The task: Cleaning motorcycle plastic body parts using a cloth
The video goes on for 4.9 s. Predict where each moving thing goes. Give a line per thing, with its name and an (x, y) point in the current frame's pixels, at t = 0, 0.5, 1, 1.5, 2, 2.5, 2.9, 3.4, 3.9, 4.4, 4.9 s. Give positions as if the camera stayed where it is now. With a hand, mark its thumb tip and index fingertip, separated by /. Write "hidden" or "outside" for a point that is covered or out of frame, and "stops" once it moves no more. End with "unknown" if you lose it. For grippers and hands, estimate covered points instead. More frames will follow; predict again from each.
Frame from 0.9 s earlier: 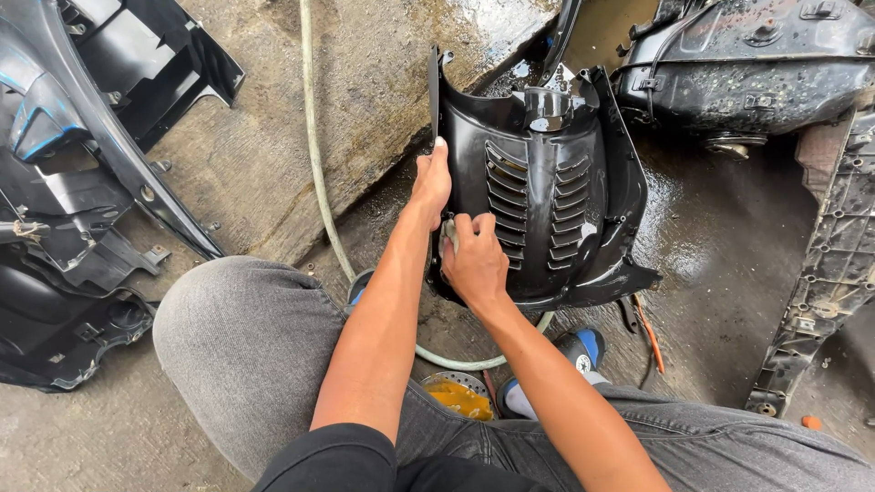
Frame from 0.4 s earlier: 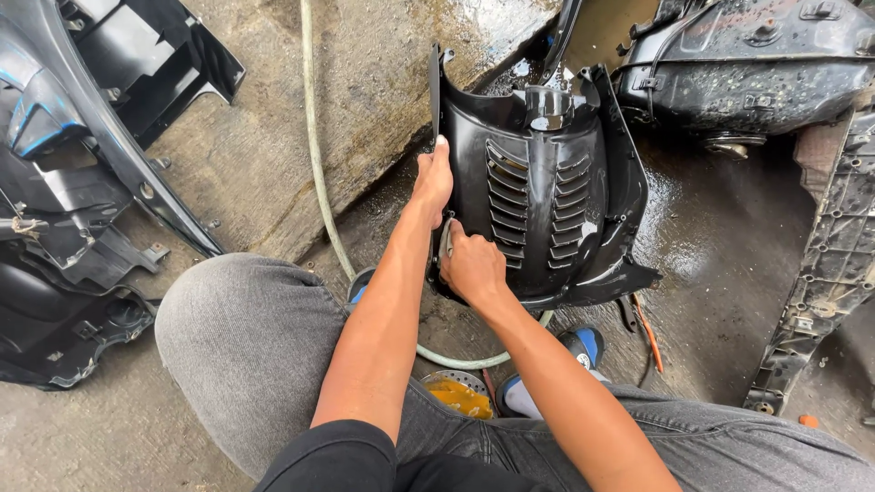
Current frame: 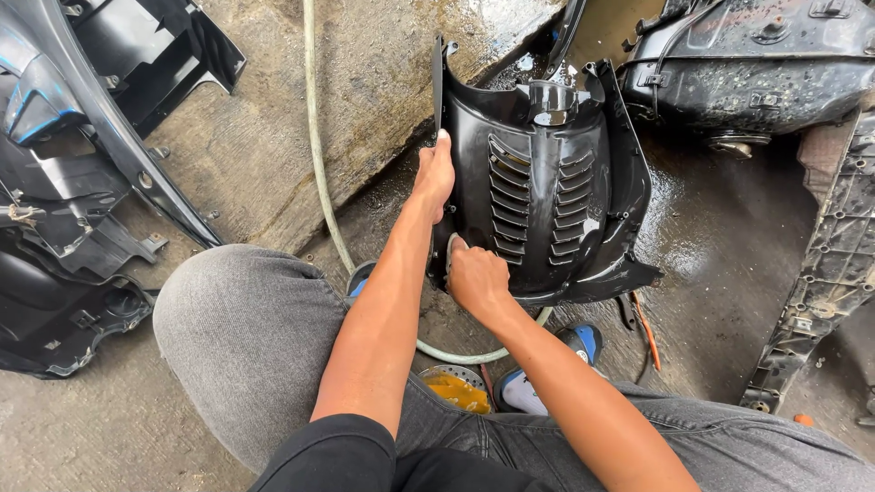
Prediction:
black louvered plastic motorcycle panel: (541, 193) (544, 192) (543, 190) (546, 185) (553, 190) (551, 201) (555, 204) (554, 204) (540, 202) (539, 202) (535, 196)
small grey-beige cloth: (451, 251) (487, 287) (472, 266) (476, 276) (513, 287) (470, 282) (463, 242) (484, 297) (485, 284) (475, 289) (497, 288)
left hand: (441, 133)/(443, 154) (443, 133)/(445, 153) (443, 135)/(445, 154) (445, 133)/(450, 156) (454, 137)/(457, 158) (458, 138)/(458, 158) (462, 141)/(461, 158) (462, 140)/(463, 158) (451, 127)/(451, 148) (446, 123)/(446, 144) (438, 120)/(440, 138)
right hand: (463, 265)/(462, 245) (496, 287)/(483, 274) (482, 285)/(464, 278) (486, 298)/(492, 292) (518, 272)/(494, 274) (479, 289)/(464, 272) (483, 238)/(469, 213) (500, 290)/(476, 285) (510, 305)/(478, 284) (486, 305)/(483, 301) (506, 286)/(499, 282)

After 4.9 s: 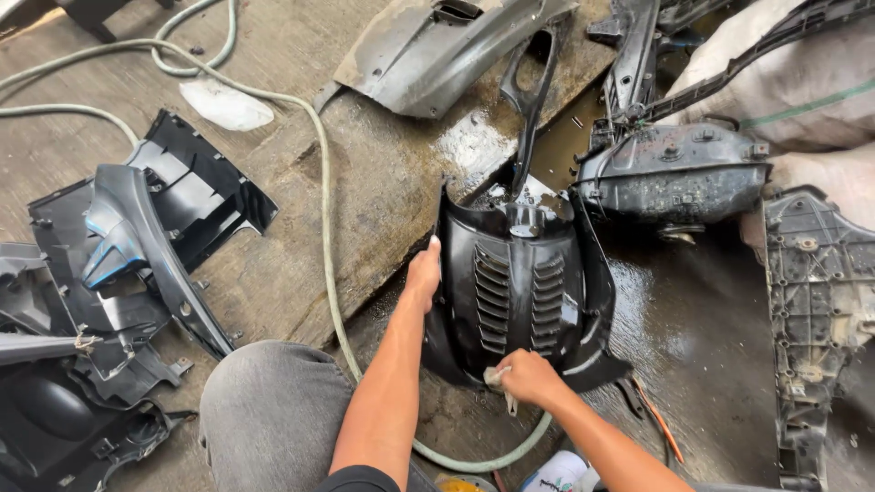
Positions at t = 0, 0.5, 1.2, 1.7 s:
small grey-beige cloth: (499, 383) (506, 352) (515, 368) (505, 387)
left hand: (431, 240)/(436, 253) (429, 229)/(430, 249) (492, 350)/(510, 272) (500, 357)/(507, 271)
right hand: (507, 380)/(501, 378) (517, 366)/(499, 345) (524, 370)/(505, 350) (520, 399)/(508, 391)

